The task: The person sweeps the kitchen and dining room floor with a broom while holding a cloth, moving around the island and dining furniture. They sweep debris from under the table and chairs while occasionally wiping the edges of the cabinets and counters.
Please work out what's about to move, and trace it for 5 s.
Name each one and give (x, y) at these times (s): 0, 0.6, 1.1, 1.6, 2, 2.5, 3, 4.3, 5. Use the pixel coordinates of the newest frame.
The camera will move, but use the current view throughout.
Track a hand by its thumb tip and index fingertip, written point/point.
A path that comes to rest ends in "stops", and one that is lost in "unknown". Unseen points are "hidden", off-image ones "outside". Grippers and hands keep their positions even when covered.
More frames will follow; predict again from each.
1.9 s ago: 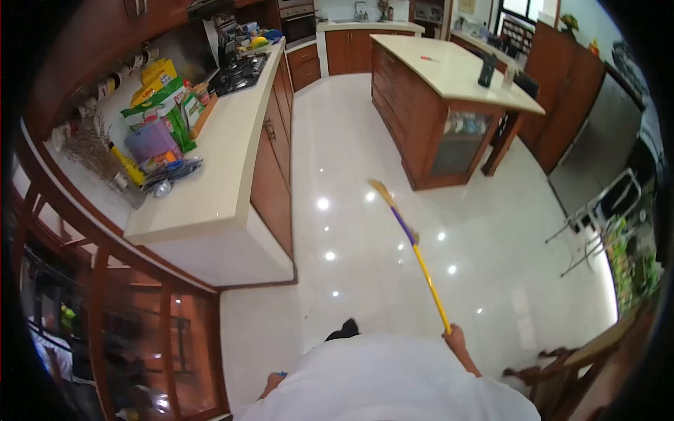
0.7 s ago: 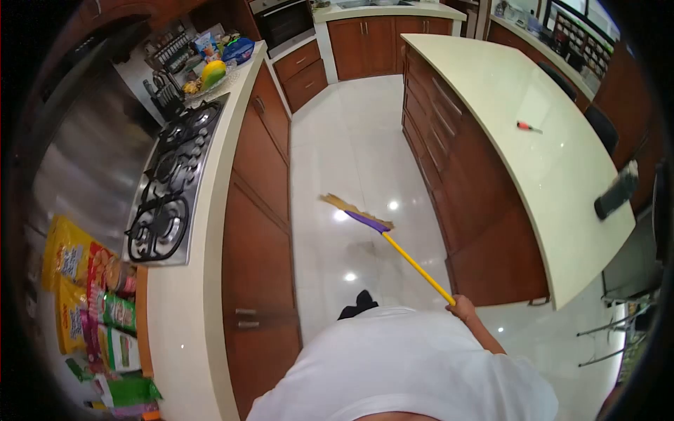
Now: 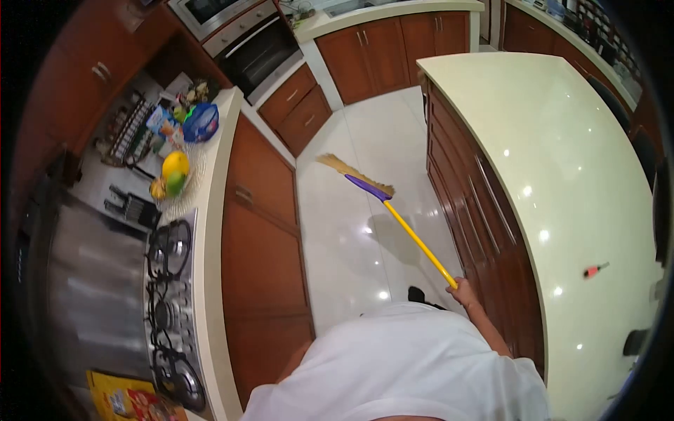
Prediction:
broom with yellow handle: (390, 206) (359, 104) (392, 63) (355, 89) (326, 111) (288, 181) (327, 88) (285, 264) (307, 118)
blue cloth: hidden (306, 248) (294, 181) (333, 181) (327, 172) (341, 207) (356, 202) (388, 213) (306, 178)
left hand: (318, 340)/(317, 338) (309, 249)/(306, 252) (291, 183)/(288, 186) (335, 176)/(331, 185) (330, 170)/(330, 174) (343, 203)/(346, 210) (354, 203)/(357, 211) (389, 207)/(392, 211) (311, 175)/(311, 179)
right hand: (448, 285)/(453, 283) (385, 142)/(388, 142) (392, 84)/(394, 85) (359, 102)/(360, 102) (347, 112)/(348, 112) (313, 159)/(315, 156) (343, 63)/(344, 61) (306, 236)/(306, 233) (327, 107)/(329, 107)

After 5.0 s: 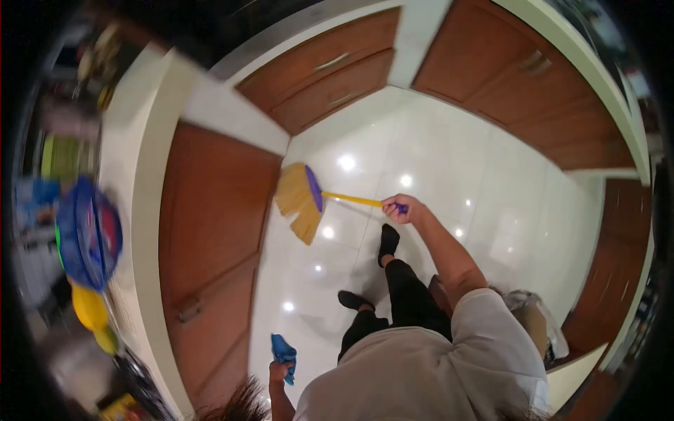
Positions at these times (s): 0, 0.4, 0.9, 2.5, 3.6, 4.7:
broom with yellow handle: (329, 195) (492, 141) (476, 252) (524, 248) (528, 254) (515, 128)
blue cloth: (283, 355) (302, 270) (290, 195) (588, 82) (590, 80) (600, 83)
left hand: (291, 359)/(289, 356) (292, 282)/(285, 267) (278, 191)/(276, 186) (602, 76)/(599, 67) stops
right hand: (383, 198)/(385, 201) (508, 177)/(507, 178) (451, 300)/(448, 302) (513, 277)/(513, 276) (515, 284)/(515, 283) (521, 147)/(523, 151)

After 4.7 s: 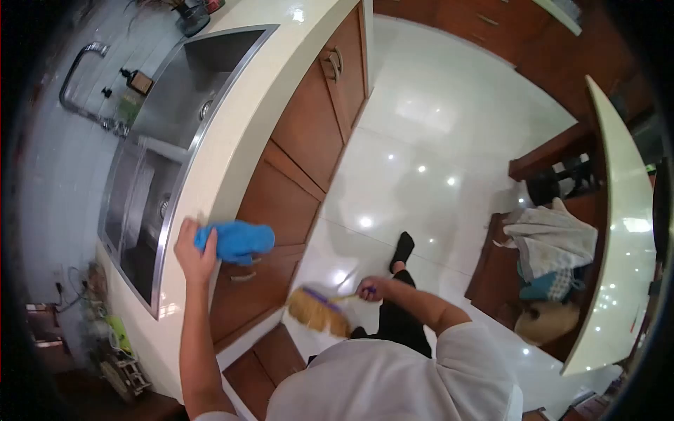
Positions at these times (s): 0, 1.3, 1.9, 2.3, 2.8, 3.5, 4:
broom with yellow handle: (333, 301) (451, 152) (486, 180) (491, 180) (499, 180) (446, 87) (398, 104)
blue cloth: (237, 241) (254, 215) (250, 224) (245, 229) (227, 248) (246, 199) (364, 3)
left hand: (213, 228)/(202, 230) (215, 201)/(206, 213) (215, 209)/(202, 217) (212, 212)/(195, 216) (186, 231)/(174, 236) (216, 190)/(204, 199) outside
right hand: (355, 289)/(359, 290) (484, 172)/(483, 171) (507, 285)/(506, 291) (474, 387)/(472, 392) (516, 168)/(518, 171) (506, 131)/(509, 133) (415, 101)/(419, 100)

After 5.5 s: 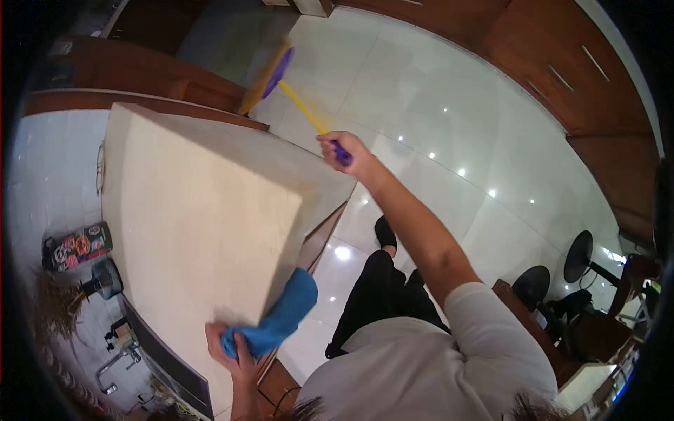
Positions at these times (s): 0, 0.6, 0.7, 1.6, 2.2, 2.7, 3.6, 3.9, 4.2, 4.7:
broom with yellow handle: (286, 88) (463, 171) (487, 176) (303, 66) (407, 7) (570, 111) (507, 150) (573, 167) (564, 152) (569, 220)
blue cloth: (276, 319) (267, 327) (264, 328) (241, 144) (263, 97) (265, 147) (302, 176) (296, 194) (401, 201) (257, 194)
left hand: (237, 329)/(230, 331) (242, 333)/(228, 321) (238, 331)/(231, 325) (208, 136)/(192, 154) (260, 77)/(243, 92) (252, 101)/(236, 115) (275, 112)/(271, 115) (272, 115)/(264, 120) (402, 126)/(385, 128) (243, 125)/(231, 111)
right hand: (321, 134)/(328, 138) (518, 233)/(515, 232) (529, 235)/(528, 236) (349, 63)/(356, 61) (446, 38)/(450, 42) (561, 133)/(562, 136) (531, 197)/(534, 204) (552, 194)/(553, 197) (542, 222)/(535, 214) (569, 251)/(570, 255)

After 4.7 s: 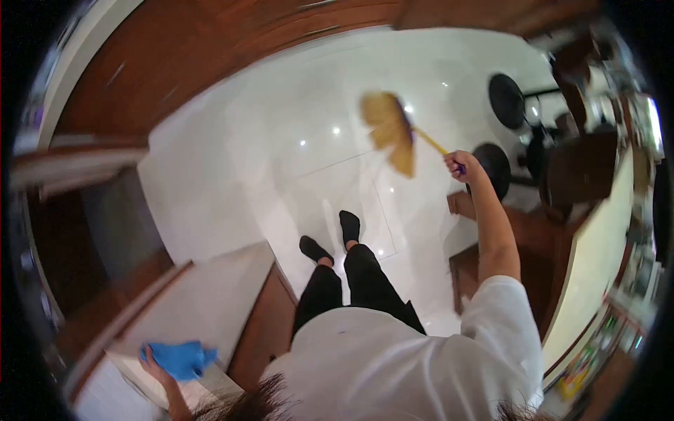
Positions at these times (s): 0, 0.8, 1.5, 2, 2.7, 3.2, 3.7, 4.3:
broom with yellow handle: (414, 131) (290, 197) (134, 270) (117, 250) (138, 127) (297, 19) (77, 108) (172, 74)
blue cloth: (180, 359) (158, 365) (140, 360) (138, 348) (166, 359) (133, 284) (121, 230) (133, 182)
left hand: (147, 344)/(140, 339) (138, 355)/(138, 357) (141, 355)/(137, 356) (141, 348)/(137, 348) (156, 351)/(151, 352) (150, 311)/(147, 310) (128, 230)/(126, 232) (130, 177)/(127, 180)
right hand: (444, 155)/(447, 160) (333, 168)/(333, 157) (128, 257)/(122, 256) (110, 237)/(109, 234) (171, 100)/(171, 99) (301, 30)/(299, 29) (70, 122)/(70, 127) (210, 68)/(205, 74)

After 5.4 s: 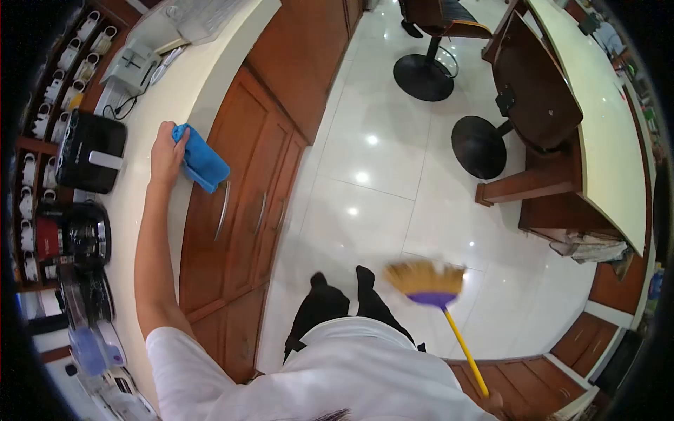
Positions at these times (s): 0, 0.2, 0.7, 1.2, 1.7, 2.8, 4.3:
broom with yellow handle: (445, 312) (466, 351) (386, 174) (377, 93) (449, 337) (517, 193) hidden
blue cloth: (201, 159) (214, 133) (218, 116) (221, 126) (321, 133) (328, 190) hidden
left hand: (183, 124)/(174, 131) (202, 111)/(191, 116) (203, 107)/(195, 109) (203, 110)/(195, 115) (305, 130)/(300, 126) (320, 184)/(315, 184) unknown
right hand: (484, 390)/(487, 390) (473, 405)/(475, 403) (392, 194)/(394, 195) (389, 165)/(391, 172) (405, 399)/(404, 400) (523, 239)/(525, 239) unknown

